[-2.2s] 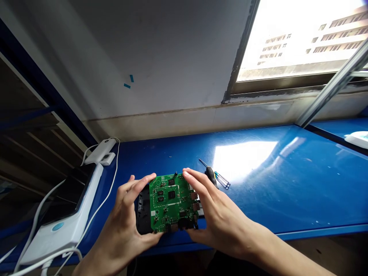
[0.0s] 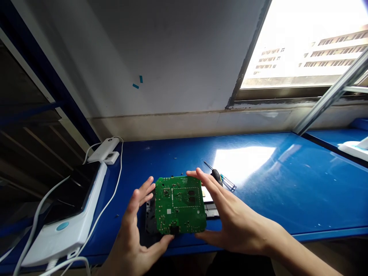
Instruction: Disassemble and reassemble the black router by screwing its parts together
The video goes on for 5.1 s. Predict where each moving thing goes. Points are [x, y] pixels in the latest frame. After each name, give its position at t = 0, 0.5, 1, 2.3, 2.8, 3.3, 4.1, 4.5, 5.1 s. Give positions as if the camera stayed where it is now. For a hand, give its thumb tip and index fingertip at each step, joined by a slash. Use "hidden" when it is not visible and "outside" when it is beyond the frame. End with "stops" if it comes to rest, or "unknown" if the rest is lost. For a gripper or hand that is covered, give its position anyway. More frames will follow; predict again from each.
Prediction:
green circuit board: [179, 205] [180, 209] [182, 208] [160, 227] [166, 192] [165, 205] stops
black router housing tray: [152, 215] [152, 215] [152, 215] hidden [165, 217] [165, 212] stops
left hand: [163, 221]/[138, 190] [164, 226]/[151, 191] [168, 222]/[163, 192] [169, 222]/[152, 173] [158, 231]/[143, 178] [156, 231]/[147, 182] [156, 230]/[151, 183] stops
right hand: [202, 227]/[198, 171] [204, 228]/[195, 174] [202, 227]/[194, 175] [192, 239]/[189, 174] [188, 198]/[176, 162] [187, 204]/[165, 174] [189, 207]/[165, 175] stops

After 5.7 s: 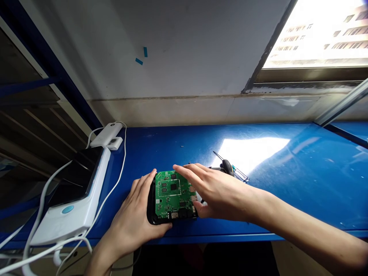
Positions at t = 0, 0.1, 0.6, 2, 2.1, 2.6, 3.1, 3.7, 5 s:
left hand: [163, 217]/[155, 171] [163, 217]/[157, 172] [166, 222]/[157, 174] [166, 223]/[158, 182] [167, 223]/[158, 184] [166, 223]/[163, 180] [167, 222]/[166, 188] [172, 221]/[166, 187] [167, 216]/[164, 186]
right hand: [198, 198]/[174, 167] [198, 198]/[173, 166] [197, 197]/[175, 167] [197, 197]/[178, 170] [197, 197]/[178, 170] [194, 200]/[176, 178] [226, 169]/[218, 161] [224, 165]/[225, 159] [224, 168]/[223, 170]

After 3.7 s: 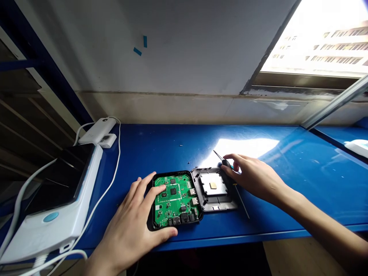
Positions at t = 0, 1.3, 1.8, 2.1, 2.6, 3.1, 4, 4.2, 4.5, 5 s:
black router cover with label: [215, 189] [218, 195] [224, 202] [239, 200] [233, 202] [213, 211] [203, 213] [206, 213] [217, 214] [200, 225]
left hand: [172, 224]/[164, 188] [166, 219]/[163, 187] [162, 215]/[161, 187] [164, 217]/[159, 183] [185, 229]/[180, 174] [182, 221]/[188, 174] [179, 221]/[185, 179] [184, 218]/[195, 180] [187, 217]/[203, 177] [220, 242]/[168, 158]
right hand: [223, 165]/[224, 159] [224, 168]/[222, 170] [223, 168]/[221, 171] [238, 166]/[232, 171] [234, 158]/[225, 162] [221, 167]/[212, 172] [215, 238]/[215, 171] [213, 235]/[208, 175] [210, 238]/[210, 179] [197, 264]/[201, 160]

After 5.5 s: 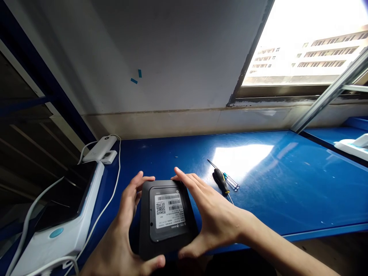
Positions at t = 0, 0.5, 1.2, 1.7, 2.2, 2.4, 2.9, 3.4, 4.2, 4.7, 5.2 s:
black router cover with label: [168, 217] [168, 207] [168, 206] [169, 205] [175, 206] stops
black and yellow screwdriver: [221, 182] [221, 182] [221, 182] [221, 182] [222, 182] [222, 181] [216, 152] [213, 152] [207, 157] [206, 158] [211, 157]
small dark screw: [191, 176] [191, 176] [191, 176] [191, 176] [191, 176] [191, 176] [191, 176] [191, 176] [187, 184] [183, 189] hidden
left hand: [164, 249]/[140, 174] [151, 231]/[146, 174] [152, 230]/[150, 179] [152, 223]/[157, 184] [164, 217]/[158, 188] [166, 219]/[159, 188] [172, 232]/[166, 190] [171, 231]/[168, 190] [169, 230]/[171, 196] stops
right hand: [182, 260]/[174, 167] [184, 240]/[168, 173] [176, 248]/[166, 176] [171, 254]/[164, 181] [187, 199]/[188, 165] [210, 173]/[215, 166] [213, 149]/[215, 135] [210, 152]/[214, 137] [209, 152]/[212, 142] [207, 154]/[211, 144] [210, 160]/[216, 146]

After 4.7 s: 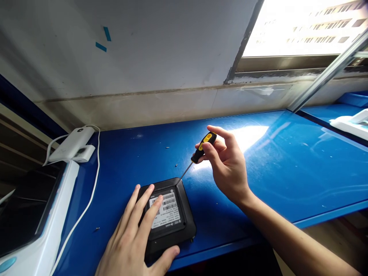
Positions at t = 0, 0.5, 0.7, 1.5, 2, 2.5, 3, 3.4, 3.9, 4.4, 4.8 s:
black and yellow screwdriver: [202, 149] [209, 147] [206, 147] [212, 142] [211, 143] [210, 159] [201, 165] stops
small dark screw: [176, 165] [177, 165] [176, 166] [180, 162] [180, 166] [193, 215] [185, 221] [185, 220] [187, 221] stops
left hand: [163, 233]/[163, 196] [162, 231]/[161, 197] [163, 232]/[163, 197] [164, 232]/[161, 196] [164, 231]/[161, 198] [165, 232]/[161, 198] [165, 233]/[161, 198] [165, 234]/[161, 197] [165, 234]/[161, 198] [169, 239]/[164, 205] [180, 245]/[182, 223]
right hand: [204, 143]/[208, 130] [208, 151]/[216, 133] [203, 150]/[210, 134] [212, 141]/[218, 126] [212, 142]/[218, 127] [207, 144]/[210, 136] [192, 151]/[199, 145] [193, 153]/[197, 146] [197, 154]/[199, 146] stops

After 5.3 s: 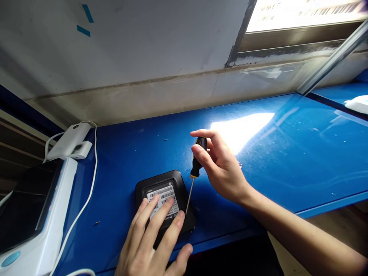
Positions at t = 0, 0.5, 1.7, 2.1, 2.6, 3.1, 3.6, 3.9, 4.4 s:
black and yellow screwdriver: [198, 159] [199, 158] [194, 135] [182, 157] [178, 164] [176, 167] [182, 159] [181, 160] [182, 162]
small dark screw: [166, 140] [166, 140] [162, 141] [144, 205] [142, 221] [143, 220] hidden hidden hidden
right hand: [192, 146]/[191, 138] [193, 144]/[192, 137] [190, 137]/[200, 132] [186, 147]/[184, 142] [179, 157]/[178, 149] [175, 161]/[175, 152] [182, 153]/[183, 145] [180, 155]/[182, 148] [180, 156]/[182, 151]

